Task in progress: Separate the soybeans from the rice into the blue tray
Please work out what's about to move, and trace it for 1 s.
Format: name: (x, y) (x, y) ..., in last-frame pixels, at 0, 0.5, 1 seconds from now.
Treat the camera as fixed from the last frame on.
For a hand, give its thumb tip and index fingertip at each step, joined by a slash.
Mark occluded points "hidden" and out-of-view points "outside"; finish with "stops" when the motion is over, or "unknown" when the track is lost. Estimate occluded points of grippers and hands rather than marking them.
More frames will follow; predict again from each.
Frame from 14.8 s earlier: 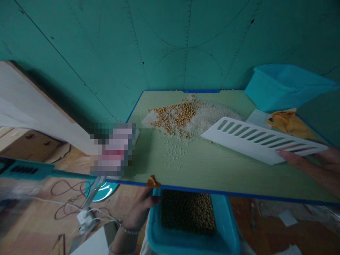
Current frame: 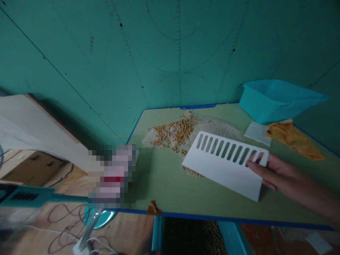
white slotted plastic scraper: (225, 163) (215, 170) (205, 181)
small batch of soybeans: (191, 171) (186, 191) (178, 206)
right hand: (242, 161)/(244, 164) (230, 167)/(233, 168) (219, 176)/(220, 179)

